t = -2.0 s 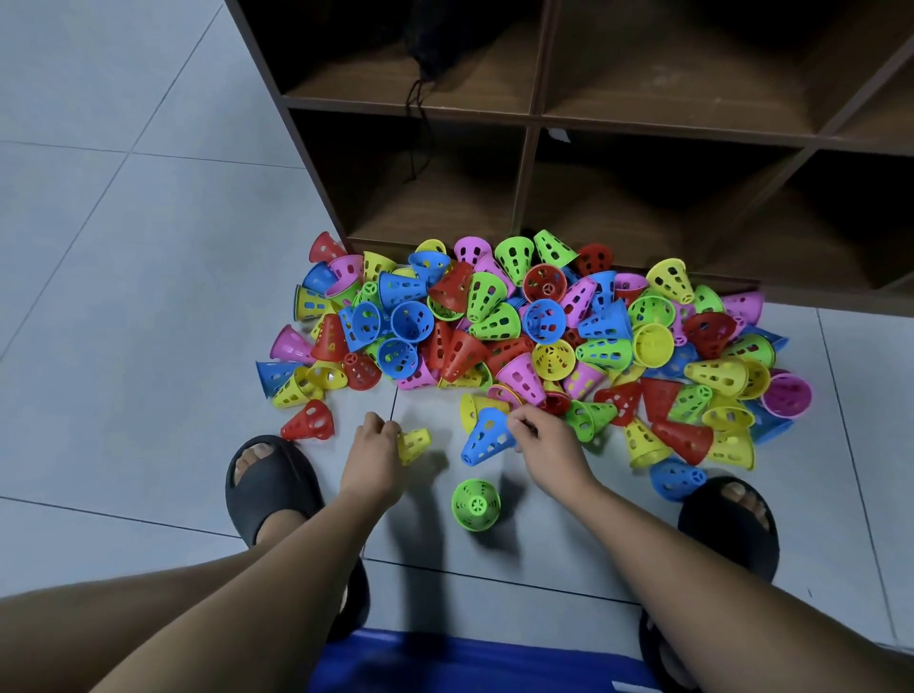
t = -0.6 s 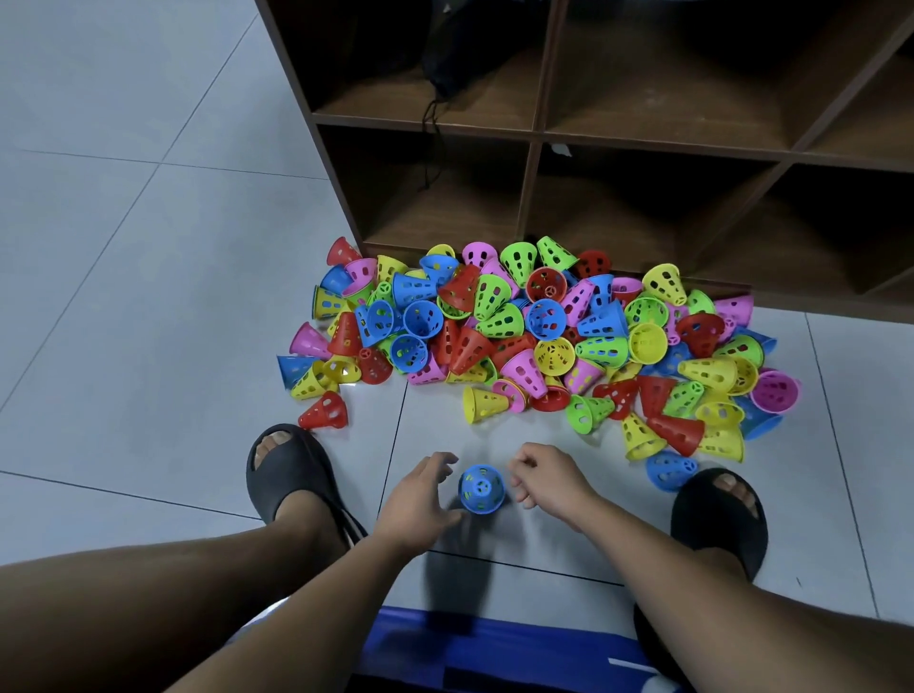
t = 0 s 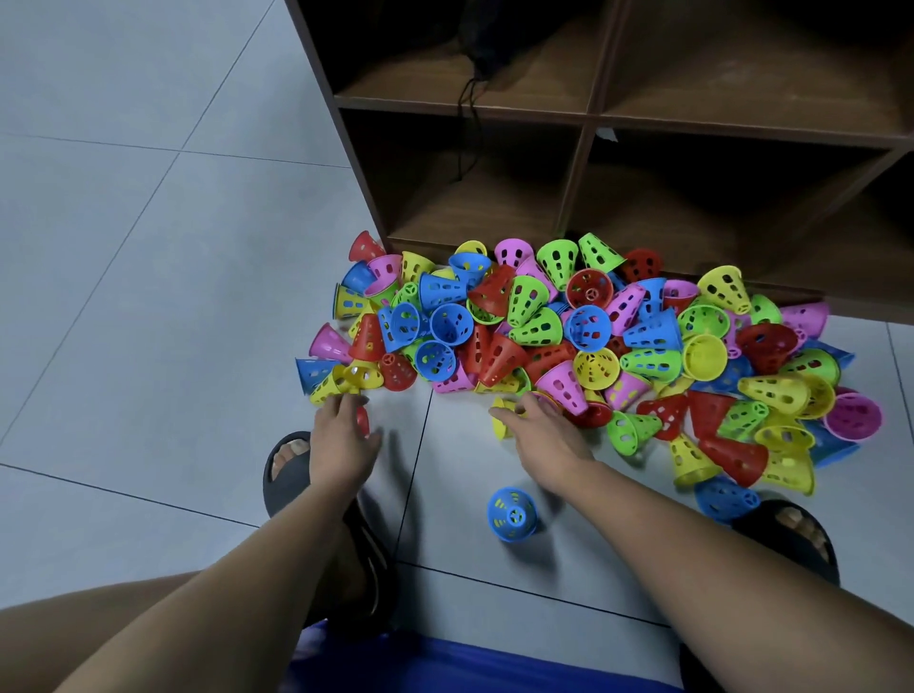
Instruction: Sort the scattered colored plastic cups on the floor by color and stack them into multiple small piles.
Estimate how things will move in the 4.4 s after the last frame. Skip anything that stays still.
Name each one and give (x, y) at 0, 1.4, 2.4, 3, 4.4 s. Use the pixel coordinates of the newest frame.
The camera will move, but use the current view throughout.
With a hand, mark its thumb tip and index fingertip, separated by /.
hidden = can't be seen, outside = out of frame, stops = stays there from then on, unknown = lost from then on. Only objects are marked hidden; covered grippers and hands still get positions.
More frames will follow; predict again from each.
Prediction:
yellow perforated cup: (503, 417) (512, 515) hidden hidden hidden
red perforated cup: (361, 420) (466, 434) (509, 512) (514, 503) (530, 421)
left hand: (380, 435)/(364, 407) (436, 422)/(458, 441) (497, 498)/(501, 526) (499, 480)/(507, 493) (346, 382)/(342, 349)
right hand: (528, 442)/(496, 409) (536, 491)/(541, 515) (536, 508)/(532, 529) (538, 484)/(516, 511) (562, 332)/(597, 344)

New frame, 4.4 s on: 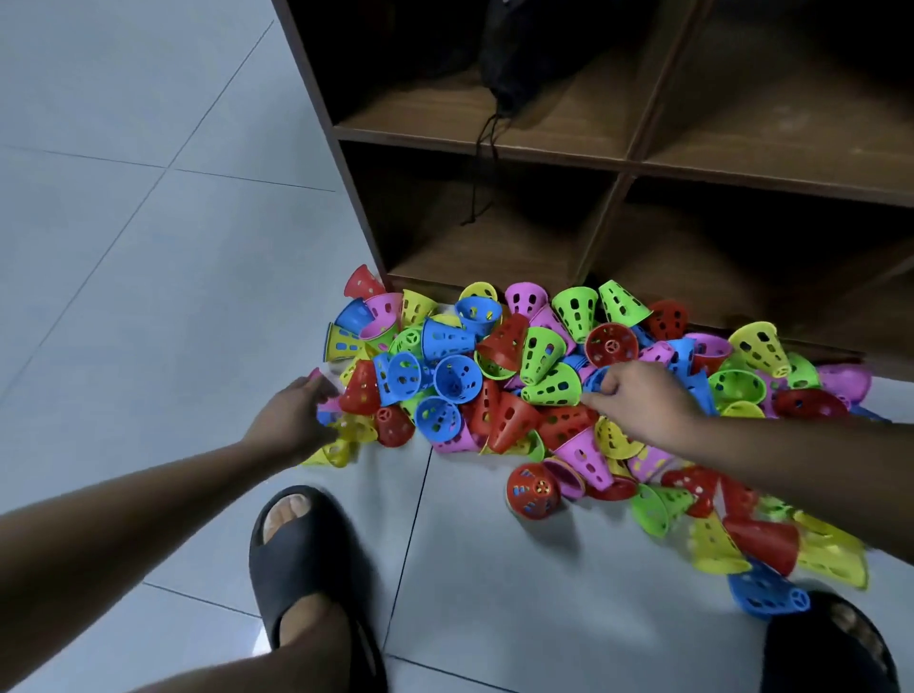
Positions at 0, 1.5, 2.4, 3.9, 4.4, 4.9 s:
blue perforated cup: (600, 381) (540, 491) hidden hidden hidden hidden
yellow perforated cup: (328, 451) (427, 466) (541, 486) (539, 491) (539, 491) hidden
yellow perforated cup: (356, 429) (457, 468) (444, 577) (440, 462) (548, 449) (540, 489)
pink perforated cup: (584, 457) (584, 457) (581, 461) (556, 451) (572, 444) (562, 440)
left hand: (334, 441)/(331, 402) (436, 500)/(426, 451) (528, 518)/(538, 460) (453, 481)/(446, 448) (558, 472)/(544, 434) (545, 507)/(545, 473)
right hand: (582, 396)/(623, 411) (565, 488)/(569, 510) (580, 455)/(575, 439) (575, 493)/(574, 510) (578, 478)/(559, 473) (568, 399)/(548, 430)

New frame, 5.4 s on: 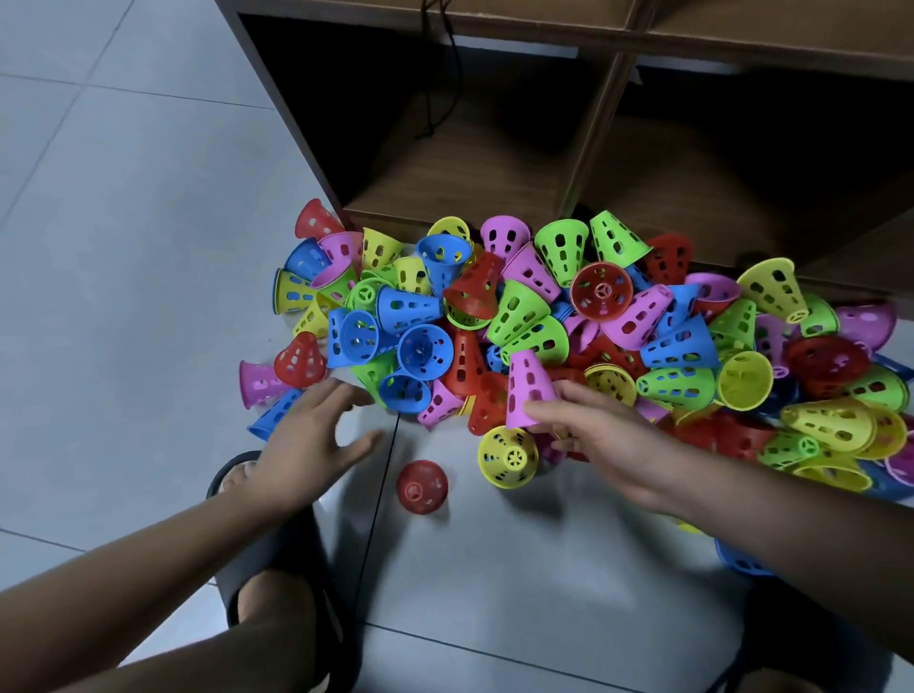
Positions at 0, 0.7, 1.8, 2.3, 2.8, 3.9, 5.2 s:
pink perforated cup: (528, 389) (506, 456) hidden hidden hidden hidden hidden
blue perforated cup: (276, 414) (307, 422) (515, 457) hidden hidden hidden hidden
red perforated cup: hidden (541, 384) (580, 381) (511, 455) (511, 455) hidden hidden
red perforated cup: (421, 486) (421, 486) hidden (426, 482) (416, 464) (510, 453) (506, 456)
red perforated cup: hidden hidden (593, 449) (593, 449) (593, 449) (595, 487) (589, 480)
left hand: (381, 434)/(369, 405) (333, 434)/(308, 403) (520, 480)/(517, 423) (442, 499)/(428, 457) (430, 482)/(415, 447) (529, 487)/(534, 430) (411, 427)/(405, 372)
right hand: (524, 406)/(522, 406) (548, 408)/(550, 394) (619, 377)/(624, 350) (562, 439)/(557, 424) (591, 460)/(594, 430) (570, 452)/(605, 433) (571, 460)/(593, 441)

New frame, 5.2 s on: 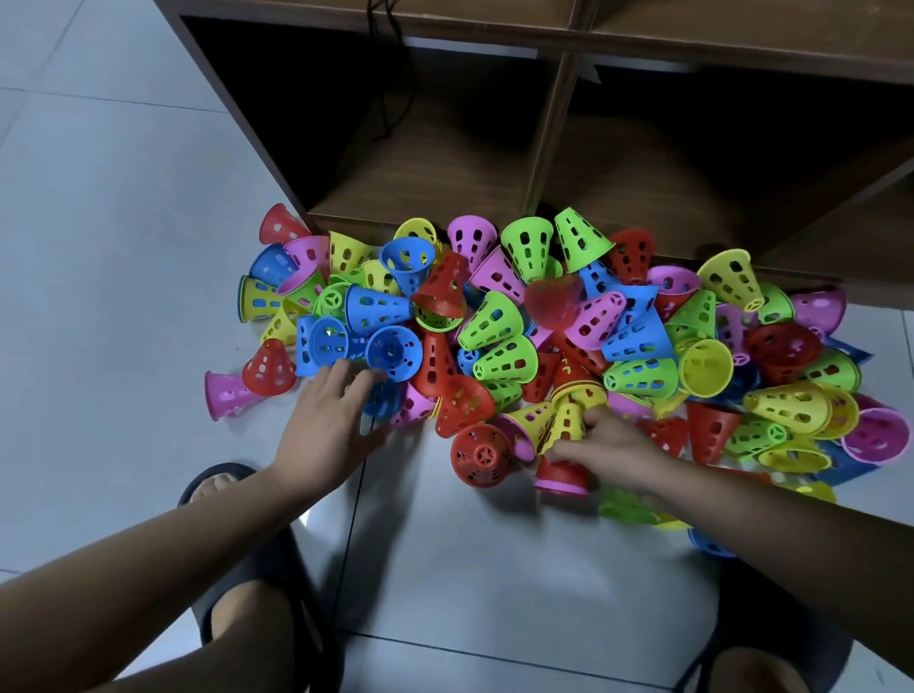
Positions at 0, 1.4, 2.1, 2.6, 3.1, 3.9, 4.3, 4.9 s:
yellow perforated cup: (566, 424) (482, 465) hidden hidden hidden hidden hidden hidden
blue perforated cup: (381, 397) (474, 415) (486, 440) (482, 456) hidden hidden hidden hidden
red perforated cup: (563, 474) (539, 501) (565, 467) (529, 426) (481, 458) stops
pink perforated cup: hidden hidden (524, 489) (524, 489) (524, 489) (530, 488) (549, 470) (591, 359)
blue perforated cup: hidden hidden (374, 406) (374, 406) (374, 406) (373, 410) (376, 405) (485, 384)
left hand: (385, 431)/(376, 376) (440, 415)/(427, 414) (445, 452)/(448, 452) (465, 485)/(453, 461) (390, 423)/(376, 402) (391, 435)/(366, 385) (392, 434)/(366, 374) (489, 435)/(453, 340)
right hand: (544, 456)/(566, 435) (544, 528)/(534, 484) (568, 467)/(581, 452) (539, 421)/(548, 396) (527, 462)/(530, 447) (545, 503)/(542, 472) (564, 470)/(565, 457) (625, 353)/(625, 329)

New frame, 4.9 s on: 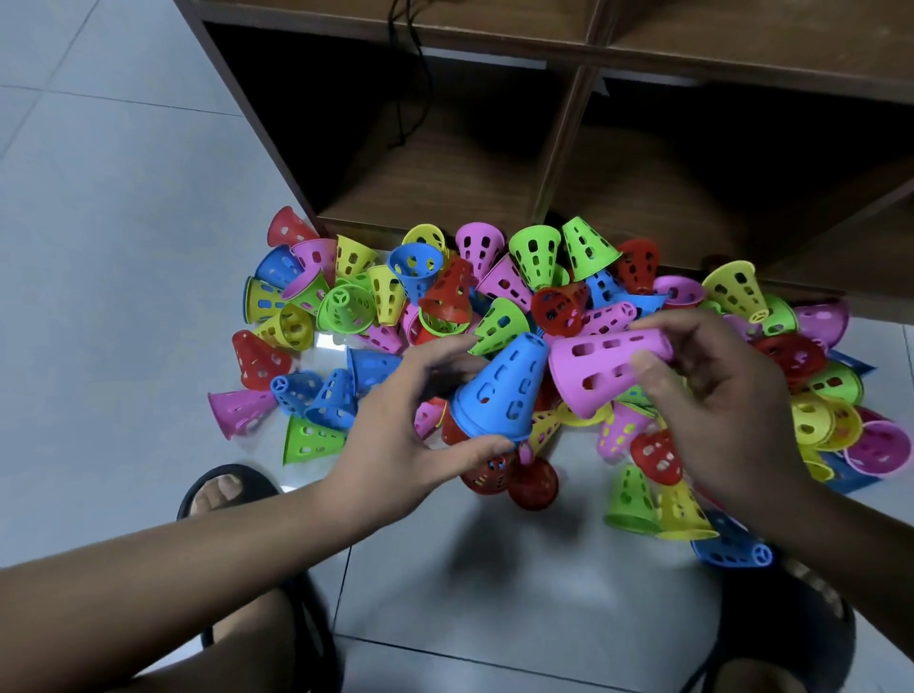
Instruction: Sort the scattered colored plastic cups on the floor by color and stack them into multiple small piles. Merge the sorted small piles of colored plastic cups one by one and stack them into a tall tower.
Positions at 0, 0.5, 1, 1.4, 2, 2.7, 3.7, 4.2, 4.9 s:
pink perforated cup: (603, 367) (521, 449) (489, 461) (489, 461) (489, 461) hidden hidden hidden hidden
blue perforated cup: (503, 390) (484, 469) hidden hidden hidden hidden hidden hidden hidden
red perforated cup: (533, 484) (533, 484) (533, 484) (536, 492) (564, 451) hidden hidden hidden hidden
green perforated cup: (311, 440) (311, 440) (311, 440) (326, 450) (400, 422) (516, 460) (444, 455) (743, 359) outside
stack of colored cups: hidden hidden hidden hidden hidden hidden (482, 466) (679, 376) outside
left hand: (498, 441)/(465, 346) (495, 504)/(485, 402) (364, 462)/(359, 429) (321, 474)/(324, 429) (416, 438)/(408, 396) (509, 472)/(524, 427) (429, 474)/(438, 428) (725, 391)/(748, 324) outside
right hand: (635, 361)/(635, 338) (543, 452)/(545, 416) (539, 491)/(535, 466) (555, 514)/(537, 483) (579, 443)/(575, 417) (538, 490)/(534, 455) (524, 511)/(505, 485) (724, 413)/(707, 383) outside

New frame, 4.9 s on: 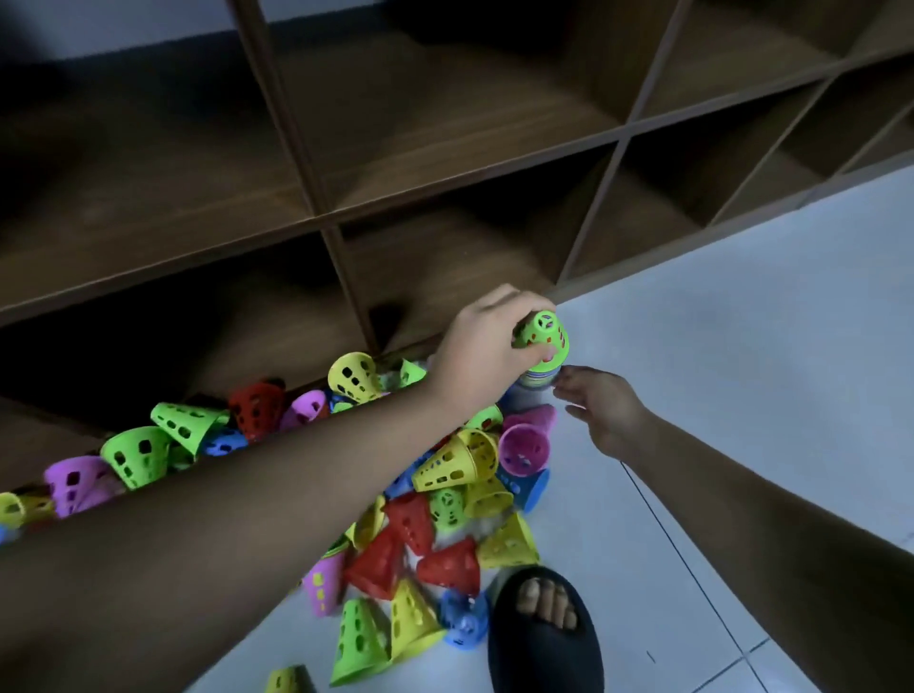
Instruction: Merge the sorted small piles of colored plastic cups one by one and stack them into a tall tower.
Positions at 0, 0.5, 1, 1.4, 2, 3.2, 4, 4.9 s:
green perforated cup: (543, 339) (580, 341) (572, 340) stops
stack of colored cups: (540, 366) (570, 367) (558, 364) stops
blue perforated cup: (464, 617) (464, 617) (464, 617) (465, 623) (472, 580) (560, 512) (560, 512) hidden
blue perforated cup: (526, 487) (526, 487) (527, 487) (519, 486) (562, 500) hidden hidden hidden
pink perforated cup: (524, 449) (524, 449) (524, 449) (524, 449) (524, 449) (510, 430) (568, 435) (564, 520)
yellow perforated cup: (487, 497) (487, 497) (487, 497) (487, 497) (487, 497) hidden (530, 473) (565, 488)
left hand: (546, 353)/(545, 314) (563, 364)/(563, 323) (462, 602)/(464, 557) (458, 672)/(461, 593) (484, 610)/(465, 551) (539, 581)/(528, 526) (518, 487)/(513, 479) (532, 506)/(543, 519)
right hand: (561, 384)/(553, 378) (568, 412)/(567, 397) (515, 511)/(541, 473) (504, 513)/(523, 473) (550, 517)/(564, 483) (505, 466)/(508, 418) (601, 432)/(590, 433) (590, 516)/(590, 510)

